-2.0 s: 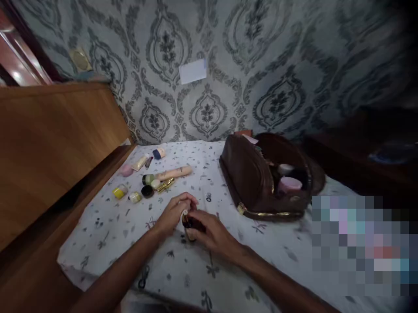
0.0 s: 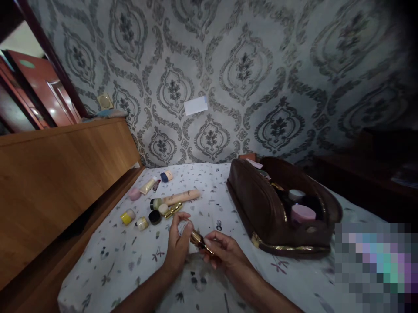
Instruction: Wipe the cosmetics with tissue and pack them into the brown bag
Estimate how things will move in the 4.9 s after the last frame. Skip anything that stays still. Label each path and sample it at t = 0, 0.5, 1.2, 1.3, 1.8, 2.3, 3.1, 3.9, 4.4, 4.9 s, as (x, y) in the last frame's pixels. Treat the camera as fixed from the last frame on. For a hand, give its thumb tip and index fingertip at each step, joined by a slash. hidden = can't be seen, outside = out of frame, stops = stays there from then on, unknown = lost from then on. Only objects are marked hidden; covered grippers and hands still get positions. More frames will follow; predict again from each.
amber bottle with gold cap: (203, 246) (202, 228) (346, 196) (338, 190) (299, 196) (292, 202) hidden hidden hidden hidden
white tissue: (185, 231) (197, 245) (235, 230) (242, 228) (277, 214) (269, 216) (274, 212) (258, 204) (209, 230) hidden
left hand: (188, 220)/(188, 219) (199, 228)/(194, 220) (282, 203)/(285, 192) (281, 205)/(282, 197) (265, 210)/(279, 193) (259, 210)/(268, 198) (271, 208)/(277, 195) (258, 205)/(264, 190) (208, 234)/(212, 221) (188, 248)/(200, 240)
right hand: (203, 238)/(203, 245) (208, 236)/(211, 241) (354, 190)/(348, 188) (348, 186)/(340, 181) (298, 193)/(295, 201) (297, 206)/(292, 206) (295, 218)/(302, 228) (301, 200)/(303, 212) unknown

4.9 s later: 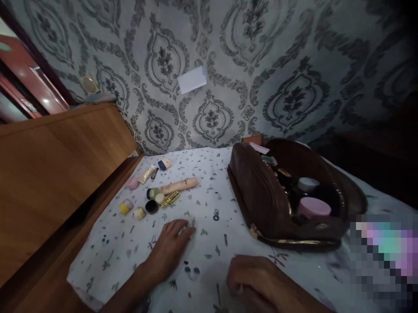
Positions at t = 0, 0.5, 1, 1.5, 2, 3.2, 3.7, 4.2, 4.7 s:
white tissue: hidden hidden hidden (193, 234) (221, 256) (192, 236) (185, 242) (179, 239) (183, 242)
green jar with dark green lid: (152, 193) (152, 193) (150, 191) (202, 228) hidden (202, 229) (199, 247) (196, 244) (202, 239)
left hand: (183, 238)/(195, 230) (142, 191)/(149, 181) (150, 198)/(153, 189) (202, 245)/(203, 221) (217, 246)/(226, 238) (213, 248)/(205, 217) (195, 232)/(203, 243) (188, 225)/(200, 235) (192, 221)/(200, 224)

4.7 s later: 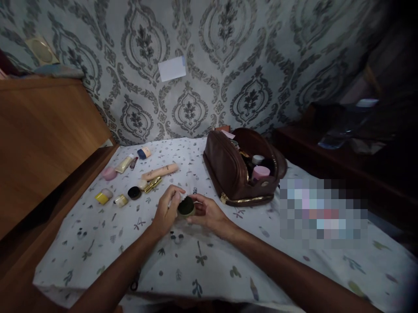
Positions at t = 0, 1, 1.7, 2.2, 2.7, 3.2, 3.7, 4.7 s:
white tissue: (171, 211) (176, 216) (158, 198) (148, 188) (185, 205) (190, 188) (184, 200) (186, 209)
green jar with dark green lid: (186, 208) (187, 208) (191, 208) (192, 206) (194, 214) stops
small jar with black lid: (134, 193) (134, 193) hidden hidden (194, 196) (188, 204) (191, 193) (193, 201)
left hand: (179, 192)/(185, 195) (182, 188)/(185, 201) (139, 185)/(138, 187) (155, 188)/(151, 186) (196, 202)/(194, 197) (186, 178)/(194, 184) (198, 195)/(193, 185) (201, 207)/(196, 192)
right hand: (184, 223)/(184, 202) (182, 218)/(182, 198) (191, 218)/(188, 202) (187, 218)/(190, 193) (210, 195)/(196, 192) (197, 210)/(193, 195) (198, 196)/(194, 186) (202, 198)/(195, 198)

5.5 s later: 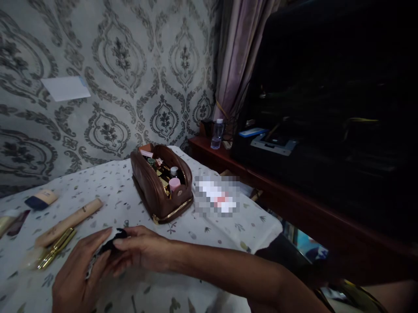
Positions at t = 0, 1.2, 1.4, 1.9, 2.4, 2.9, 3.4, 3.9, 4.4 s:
white tissue: (97, 255) (96, 247) (99, 243) (105, 248) (96, 252) (109, 252) (106, 253) (93, 250) hidden
small jar with black lid: (116, 245) (106, 242) (110, 240) (113, 243) (112, 239) (118, 243) (118, 245) (108, 237) (161, 155)
left hand: (106, 251)/(112, 232) (109, 254)/(104, 226) (105, 253)/(106, 228) (116, 247)/(111, 224) (110, 248)/(107, 231) (115, 250)/(117, 229) (107, 250)/(117, 234) (100, 247)/(106, 235) (147, 202)/(156, 187)
right hand: (116, 246)/(105, 250) (107, 237)/(110, 225) (109, 237)/(114, 224) (111, 238)/(109, 236) (114, 235)/(113, 234) (119, 231)/(111, 240) (113, 241)/(117, 232) (100, 262)/(115, 233) (163, 163)/(161, 151)

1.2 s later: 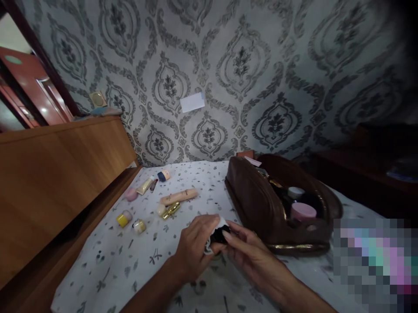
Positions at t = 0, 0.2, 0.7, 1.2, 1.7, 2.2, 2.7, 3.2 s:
white tissue: (214, 235) (217, 233) (217, 239) (210, 237) (217, 244) (218, 244) (206, 234) hidden
small jar with black lid: (220, 236) (223, 235) (222, 240) (223, 235) (226, 243) (228, 245) (219, 231) (300, 172)
left hand: (223, 248)/(224, 221) (219, 245)/(226, 224) (223, 245)/(224, 221) (221, 242)/(218, 225) (220, 246)/(225, 228) (216, 242)/(230, 234) (212, 236)/(214, 227) (273, 221)/(284, 208)
right hand: (223, 232)/(218, 221) (225, 233)/(219, 222) (226, 235)/(214, 229) (231, 234)/(219, 230) (237, 234)/(215, 234) (232, 240)/(222, 231) (221, 251)/(224, 231) (303, 183)/(300, 166)

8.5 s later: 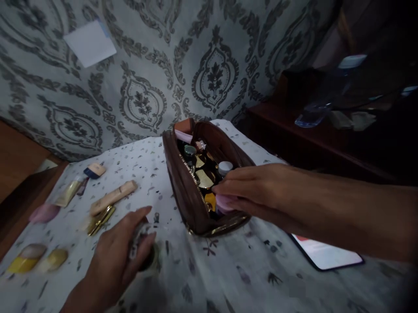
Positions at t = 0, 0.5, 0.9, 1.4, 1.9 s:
white tissue: (137, 243) (87, 265) (113, 264) (110, 257) (107, 252)
shiny gold tube: (101, 220) (101, 220) (101, 220) (106, 212) (120, 233)
left hand: (147, 233)/(148, 210) (99, 254)/(111, 239) (117, 259)/(127, 241) (99, 226)/(102, 211) (111, 251)/(120, 229)

